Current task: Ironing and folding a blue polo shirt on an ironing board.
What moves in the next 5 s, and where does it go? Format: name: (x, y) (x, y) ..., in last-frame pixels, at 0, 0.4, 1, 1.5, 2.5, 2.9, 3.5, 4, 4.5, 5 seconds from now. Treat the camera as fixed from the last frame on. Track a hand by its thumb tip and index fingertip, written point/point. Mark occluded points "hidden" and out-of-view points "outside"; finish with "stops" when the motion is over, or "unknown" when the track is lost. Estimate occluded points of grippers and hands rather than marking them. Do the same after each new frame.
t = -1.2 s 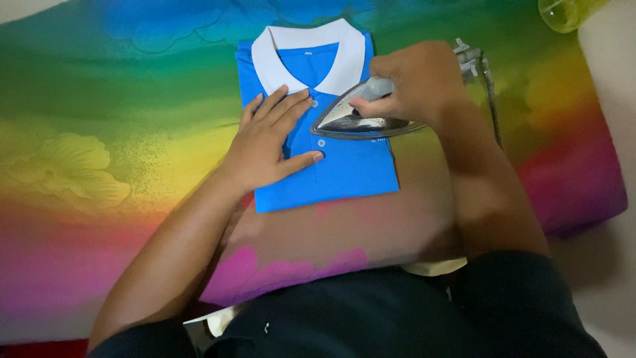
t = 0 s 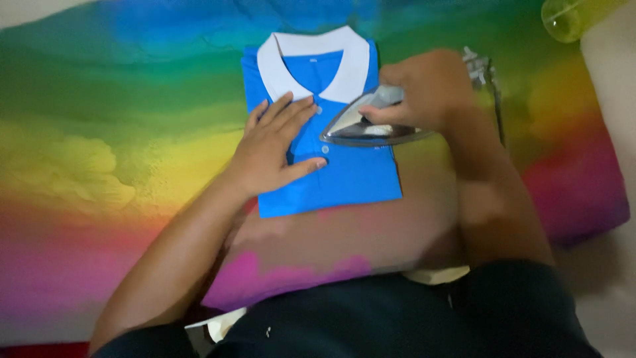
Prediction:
grey and chrome clothes iron: (399, 113) (392, 126) (390, 126) (394, 123) (420, 112) (420, 116) (370, 133) (401, 127) (405, 124) (372, 133)
left hand: (322, 164)/(317, 109) (320, 178)/(314, 122) stops
right hand: (363, 114)/(388, 96) (363, 131)/(379, 110) (365, 136)/(383, 106) (362, 123)/(389, 105) (385, 111)/(409, 95) (394, 108)/(415, 87) (344, 140)/(366, 119) (373, 137)/(396, 112) (373, 130)/(399, 111) (337, 130)/(363, 121)

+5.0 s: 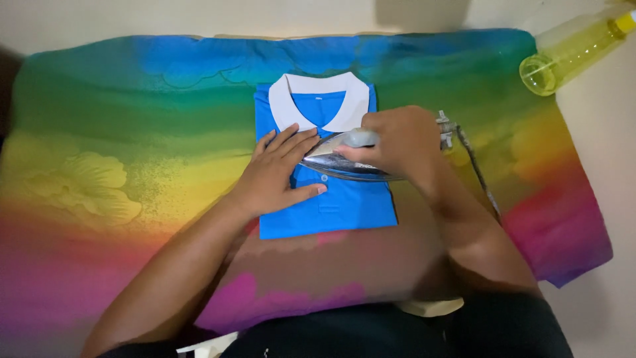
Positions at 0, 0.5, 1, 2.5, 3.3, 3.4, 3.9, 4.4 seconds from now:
grey and chrome clothes iron: (374, 153) (433, 127) (429, 116) (356, 195) (496, 122) (498, 120) (473, 125) (473, 125)
folded blue polo shirt with white collar: (322, 158) (322, 158) (322, 158) (322, 158) (322, 158) (322, 158) (306, 157) (297, 156)
left hand: (322, 189)/(319, 140) (324, 186)/(320, 135) (324, 186)/(321, 134) (303, 160)/(319, 141) (311, 170)/(320, 138) (310, 168)/(316, 137) (265, 134)/(243, 130) (257, 122)/(245, 121)
right hand: (340, 149)/(364, 141) (391, 117)/(423, 112) (382, 84)/(426, 97) (332, 227)/(350, 198) (459, 82)/(498, 89) (465, 76)/(506, 81) (345, 137)/(370, 125) (336, 126)/(349, 126)

